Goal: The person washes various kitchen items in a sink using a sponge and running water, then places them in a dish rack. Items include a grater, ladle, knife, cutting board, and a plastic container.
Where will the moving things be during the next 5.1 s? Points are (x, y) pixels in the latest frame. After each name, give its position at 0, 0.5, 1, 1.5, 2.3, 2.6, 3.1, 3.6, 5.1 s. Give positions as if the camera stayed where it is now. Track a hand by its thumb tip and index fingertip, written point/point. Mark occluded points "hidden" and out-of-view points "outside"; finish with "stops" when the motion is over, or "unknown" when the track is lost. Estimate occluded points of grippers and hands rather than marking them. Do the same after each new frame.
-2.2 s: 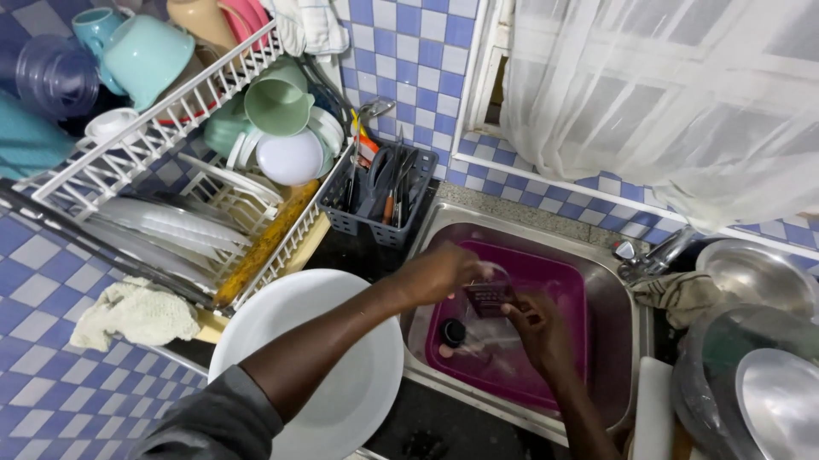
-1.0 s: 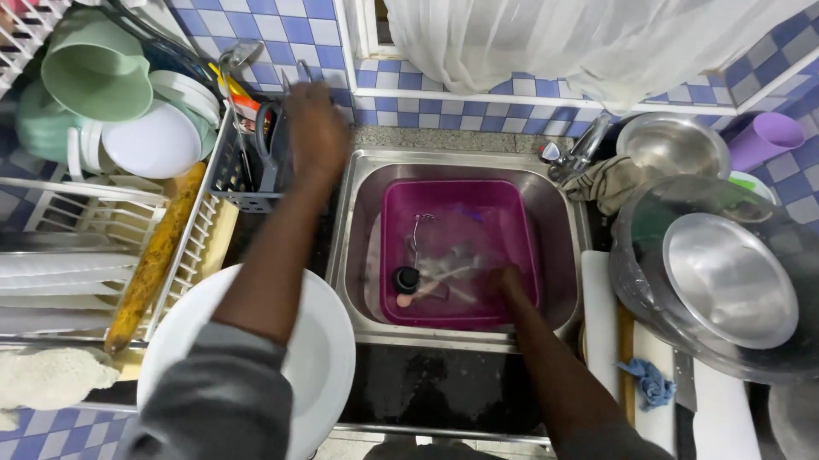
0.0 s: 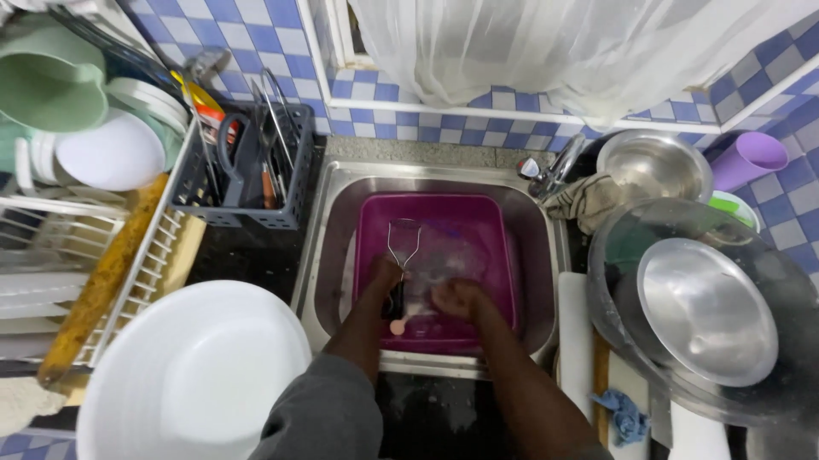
black-handled potato masher: (401, 267) (417, 240) (425, 243) (437, 246) (277, 137) (233, 110) (247, 93) (252, 111) (252, 111)
left hand: (402, 279)/(394, 284) (422, 230)/(416, 236) (420, 282)/(414, 288) (431, 258)/(430, 259) (284, 108)/(288, 125) (234, 81)/(234, 98) (288, 162)/(292, 158) (289, 188)/(292, 188) (412, 280)/(401, 269)
right hand: (448, 284)/(443, 290) (429, 274)/(431, 261) (448, 266)/(452, 261) (447, 272)/(447, 253) (432, 258)/(437, 234) (465, 288)/(458, 280) (462, 293)/(452, 295) (472, 314)/(463, 312) (427, 304)/(431, 298)

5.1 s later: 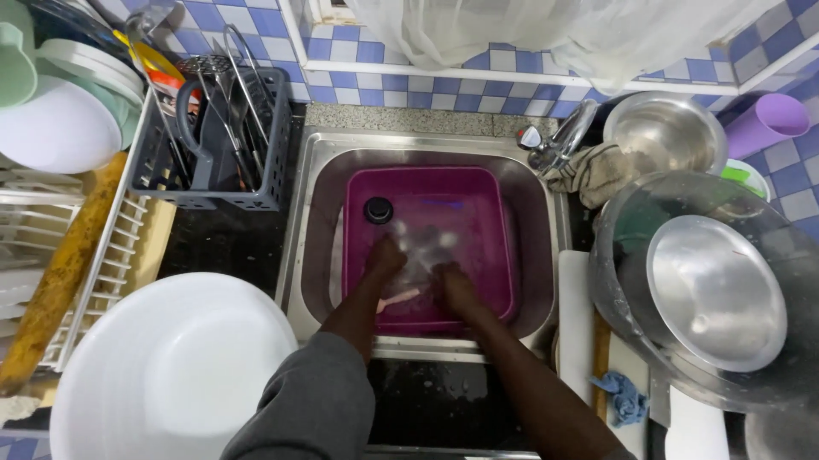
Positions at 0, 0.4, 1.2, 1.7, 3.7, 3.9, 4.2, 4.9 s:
clear drinking glass: hidden (408, 283) (434, 247) (412, 246) outside outside hidden hidden
left hand: (406, 259)/(395, 248) (411, 292)/(400, 285) (415, 236)/(434, 246) (402, 230)/(396, 236) outside outside outside (419, 298)/(417, 298)
right hand: (423, 286)/(427, 278) (415, 296)/(412, 267) (427, 280)/(439, 237) (443, 232)/(437, 227) unknown

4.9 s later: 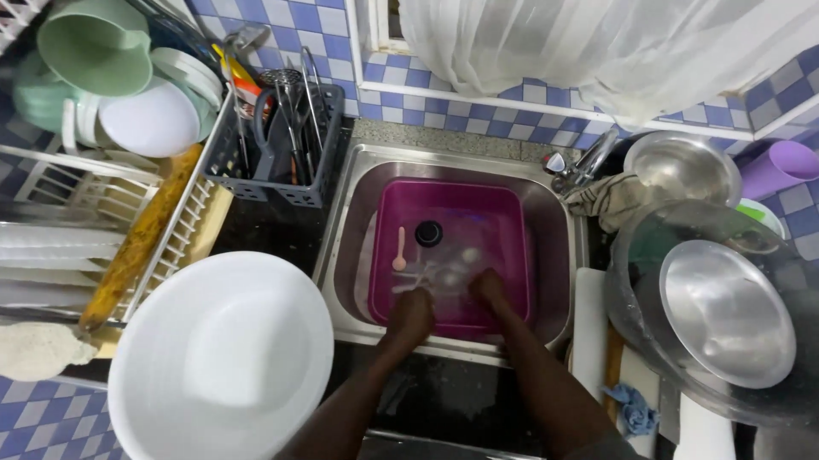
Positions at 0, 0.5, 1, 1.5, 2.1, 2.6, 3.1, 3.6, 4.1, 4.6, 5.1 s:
round black lid: (429, 234) (418, 221) (410, 236) (442, 230) (432, 225) (420, 225) (436, 210) (426, 204) (423, 203) (426, 214) (437, 218)
left hand: (430, 309)/(428, 310) (424, 240)/(425, 226) (414, 236)/(413, 233) (439, 233)/(431, 204) (416, 232)/(424, 199) (397, 206)/(420, 205) (402, 200)/(427, 202) (392, 194)/(421, 204) (391, 190)/(417, 211) (404, 197)/(412, 208) (379, 215)/(385, 201)
right hand: (474, 289)/(480, 292) (458, 279)/(451, 282) (438, 258)/(432, 256) (455, 245)/(465, 225) (450, 240)/(457, 222) (437, 235)/(439, 217) (458, 225)/(458, 211) (452, 220)/(452, 208) (453, 217)/(447, 208) (417, 245)/(444, 184) (427, 240)/(437, 202)

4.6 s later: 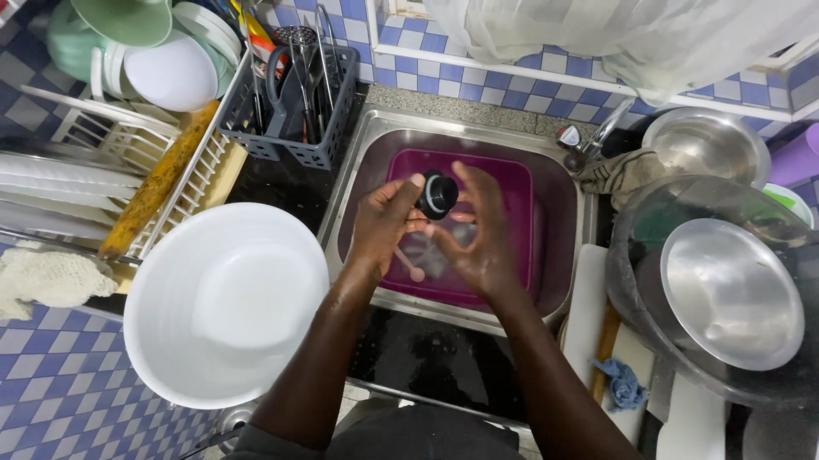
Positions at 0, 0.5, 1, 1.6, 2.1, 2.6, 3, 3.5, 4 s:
round black lid: (436, 194) (450, 198) (370, 200) hidden hidden hidden hidden hidden hidden
bunch of spoons and cutlery: (430, 253) (430, 253) (430, 253) (430, 253) (430, 253) (430, 253) (427, 209) (430, 204) (439, 214)
left hand: (418, 177)/(426, 188) (394, 194)/(401, 180) (354, 201)/(358, 181) outside (411, 246)/(425, 235) (431, 273)/(431, 270) (413, 250)/(412, 252) (427, 235)/(422, 239) (433, 237)/(425, 245)
right hand: (428, 223)/(458, 166) (439, 220)/(452, 184) (412, 225)/(404, 196) (420, 246)/(417, 232) (502, 269)/(509, 273) (477, 270)/(490, 269) (436, 250)/(458, 253) (470, 266)/(478, 263) (454, 276)/(460, 277)

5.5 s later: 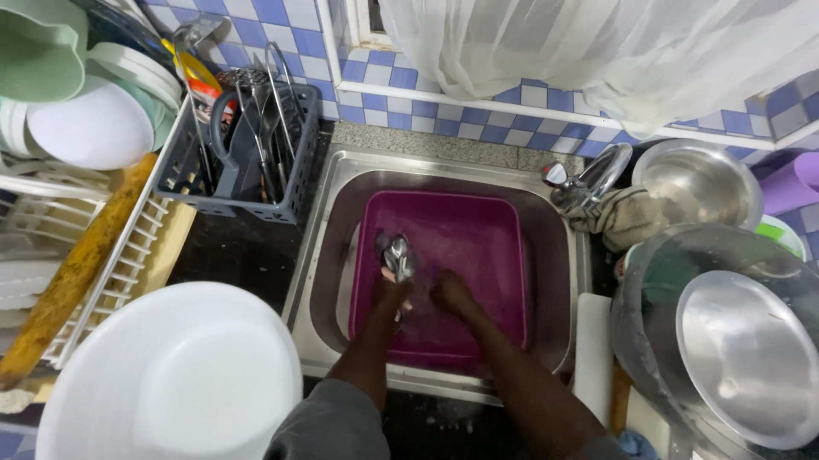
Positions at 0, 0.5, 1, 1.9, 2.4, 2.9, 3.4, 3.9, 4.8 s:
bunch of spoons and cutlery: (398, 264) (414, 270) (414, 231) (201, 78) (198, 73) (240, 91) (244, 100) (254, 131) (254, 131)
left hand: (418, 281)/(412, 295) (448, 272)/(443, 277) (443, 250)/(423, 244) (253, 95)/(240, 95) (245, 96)/(217, 89) (270, 132)/(234, 102) (266, 132)/(225, 100) (209, 98)/(196, 101) (291, 411)/(306, 390)
right hand: (437, 283)/(440, 280) (433, 276)/(433, 274) (444, 318)/(457, 271) (439, 334)/(432, 308) (427, 336)/(424, 315) (423, 340)/(417, 326) (419, 340)/(413, 332) (422, 340)/(412, 330) (420, 344)/(413, 338)

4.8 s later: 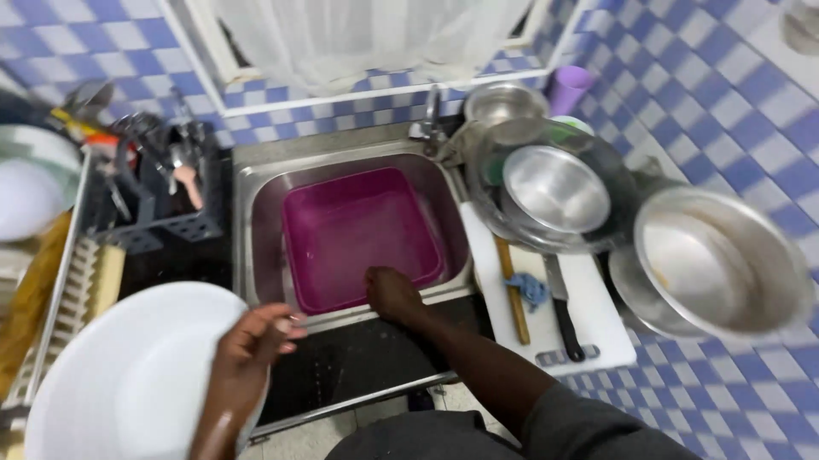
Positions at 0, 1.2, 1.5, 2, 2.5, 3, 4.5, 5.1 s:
large clear plastic bowl: (548, 185) (548, 185) (548, 185) (543, 180) (506, 177) (368, 204) (354, 224) (357, 227)
shiny metal bowl: (555, 189) (555, 189) (555, 189) (548, 184) (520, 168) (552, 126) (538, 101) (517, 94)
left hand: (285, 323)/(291, 313) (291, 335)/(307, 329) (312, 334)/(325, 329) (492, 201)/(482, 215) (453, 199)/(443, 212) (356, 242)/(351, 259) (346, 265)/(344, 278) (334, 266)/(337, 275)
right hand: (375, 287)/(368, 288) (444, 286)/(449, 293) (495, 250)/(491, 259) (578, 188)/(594, 184) (581, 166)/(583, 168) (598, 154)/(595, 163) (565, 118)/(575, 124) (543, 109)/(561, 106)

